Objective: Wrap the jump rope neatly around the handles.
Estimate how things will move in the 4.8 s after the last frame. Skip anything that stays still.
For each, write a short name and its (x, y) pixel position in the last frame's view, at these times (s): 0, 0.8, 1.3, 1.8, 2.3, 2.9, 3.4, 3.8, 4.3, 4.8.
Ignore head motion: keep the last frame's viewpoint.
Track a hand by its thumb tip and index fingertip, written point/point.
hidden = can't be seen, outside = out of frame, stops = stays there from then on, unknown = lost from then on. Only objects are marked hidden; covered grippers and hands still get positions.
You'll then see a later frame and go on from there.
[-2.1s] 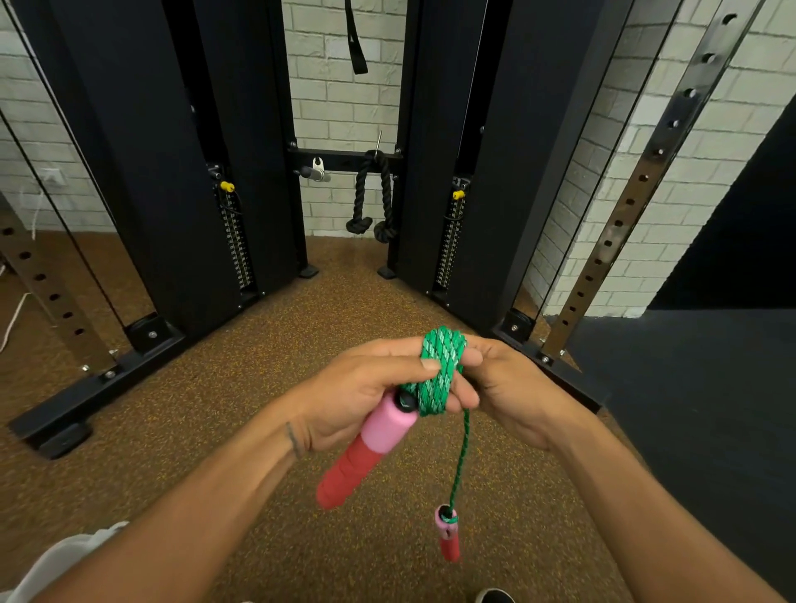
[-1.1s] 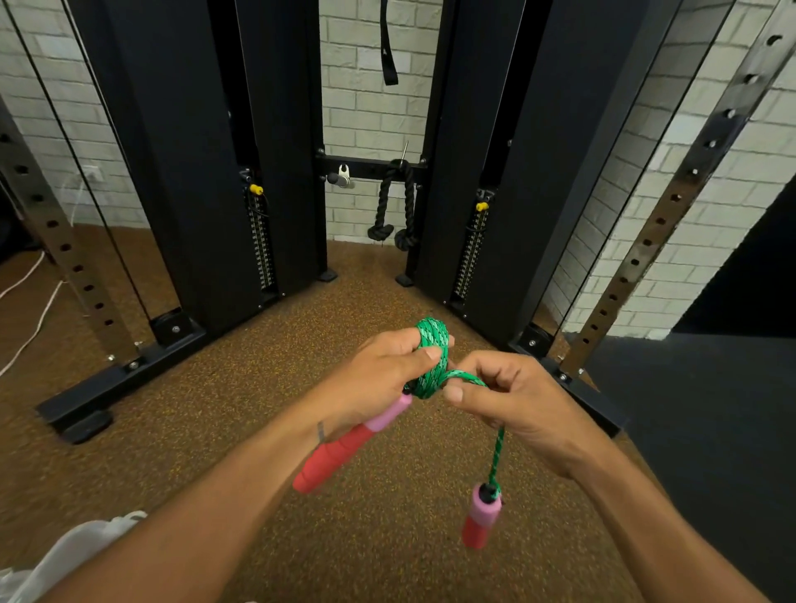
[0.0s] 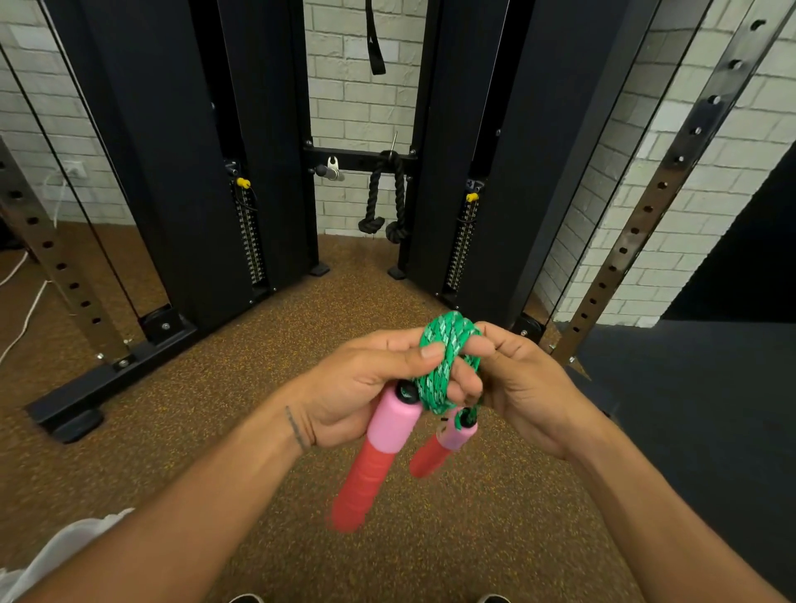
green jump rope with red and pink handles: (438, 379) (413, 346) (434, 353) (436, 368) (415, 398) (429, 374) (421, 383) (413, 401) (362, 400) (289, 391)
left hand: (444, 356)/(485, 354) (425, 324)/(436, 293) (442, 364)/(424, 367) (436, 396)/(425, 379) (408, 439)/(412, 424) (440, 397)/(425, 378) (424, 404)/(414, 379) (414, 399)/(432, 343) (349, 383)/(369, 371) (265, 373)/(273, 344)
right hand: (459, 335)/(439, 350) (425, 365)/(410, 368) (464, 311)/(400, 350) (408, 392)/(401, 382) (421, 446)/(398, 380) (428, 401)/(422, 362) (408, 417)/(417, 383) (417, 400)/(424, 408) (357, 398)/(348, 391) (273, 378)/(269, 385)

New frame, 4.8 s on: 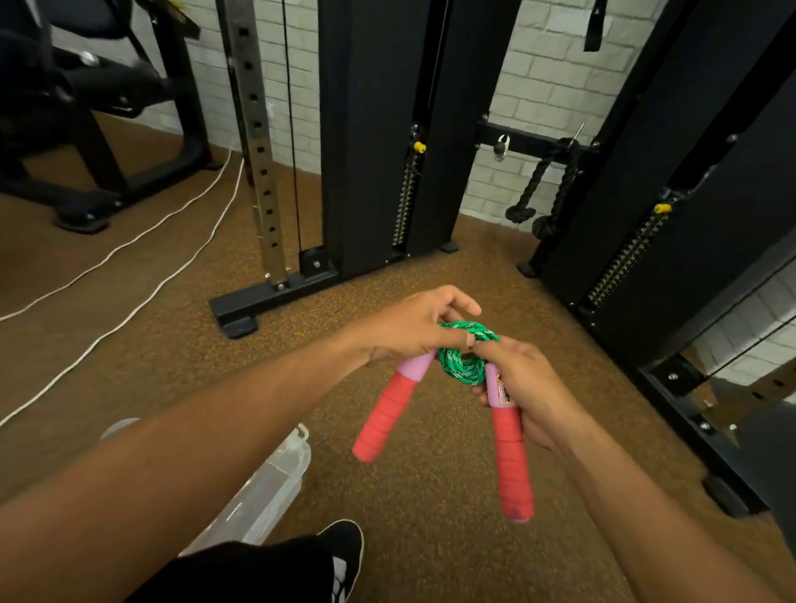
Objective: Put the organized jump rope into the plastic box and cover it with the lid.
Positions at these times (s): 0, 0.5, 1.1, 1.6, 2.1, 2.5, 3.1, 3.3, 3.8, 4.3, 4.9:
green jump rope with red and pink handles: (463, 363) (308, 410) (250, 468) (250, 494) (240, 492) (208, 494) stops
clear plastic lid with handle: (119, 428) (119, 428) (119, 428) (119, 428) (119, 428) (119, 428) (119, 428) (51, 455) (67, 421) (119, 429) (152, 470)
left hand: (469, 342)/(474, 316) (316, 393)/(324, 375) (249, 445)/(261, 429) (250, 471)/(262, 456) (233, 467)/(241, 448) (150, 446)/(157, 444) (126, 446)/(119, 437) (102, 460)/(84, 442) (126, 387)/(125, 392) (217, 390)/(199, 379) (272, 461)/(256, 428)
right hand: (469, 348)/(462, 353) (321, 393)/(316, 391) (256, 450)/(256, 447) (246, 477)/(241, 473) (247, 465)/(240, 459) (226, 446)/(221, 449) (171, 430)/(187, 431) (179, 444)/(191, 438) (225, 408)/(214, 414) (242, 408)/(231, 405) (253, 405)/(251, 405)

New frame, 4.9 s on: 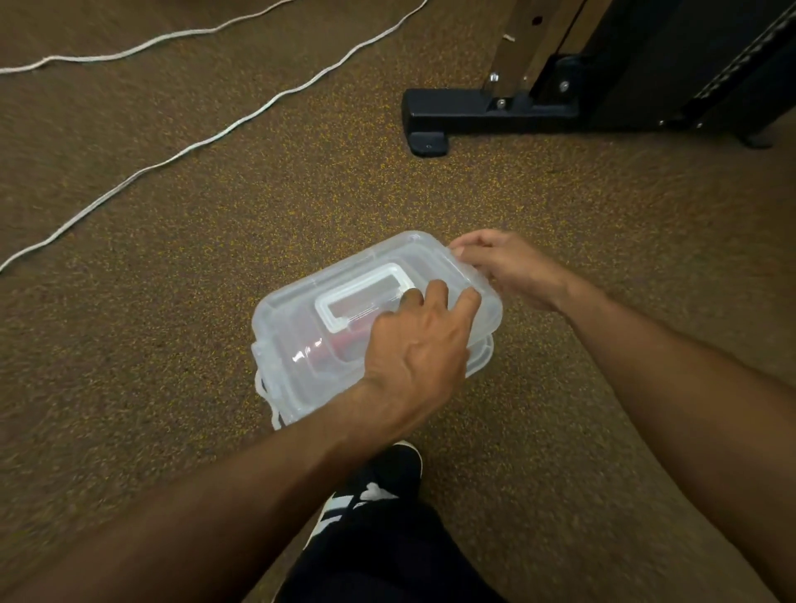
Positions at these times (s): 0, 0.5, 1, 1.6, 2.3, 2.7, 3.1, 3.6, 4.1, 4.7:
clear plastic lid with handle: (373, 321) (373, 336) (374, 341) (376, 342) (376, 341) (376, 337) (374, 337) (370, 349) (366, 354) (362, 355)
left hand: (467, 347)/(463, 293) (485, 392)/(459, 319) (460, 399)/(423, 280) (464, 348)/(422, 266) (455, 325)/(442, 265) (472, 386)/(455, 295) (472, 382)/(455, 294) (348, 320)/(346, 280) (286, 352)/(272, 374) (287, 353)/(268, 395)
right hand: (455, 256)/(448, 253) (442, 285)/(451, 264) (452, 281)/(464, 297) (468, 288)/(460, 294) (449, 305)/(457, 287) (456, 296)/(463, 284) (456, 300)/(463, 286) (386, 368)/(373, 321) (314, 436)/(300, 354) (313, 432)/(308, 342)

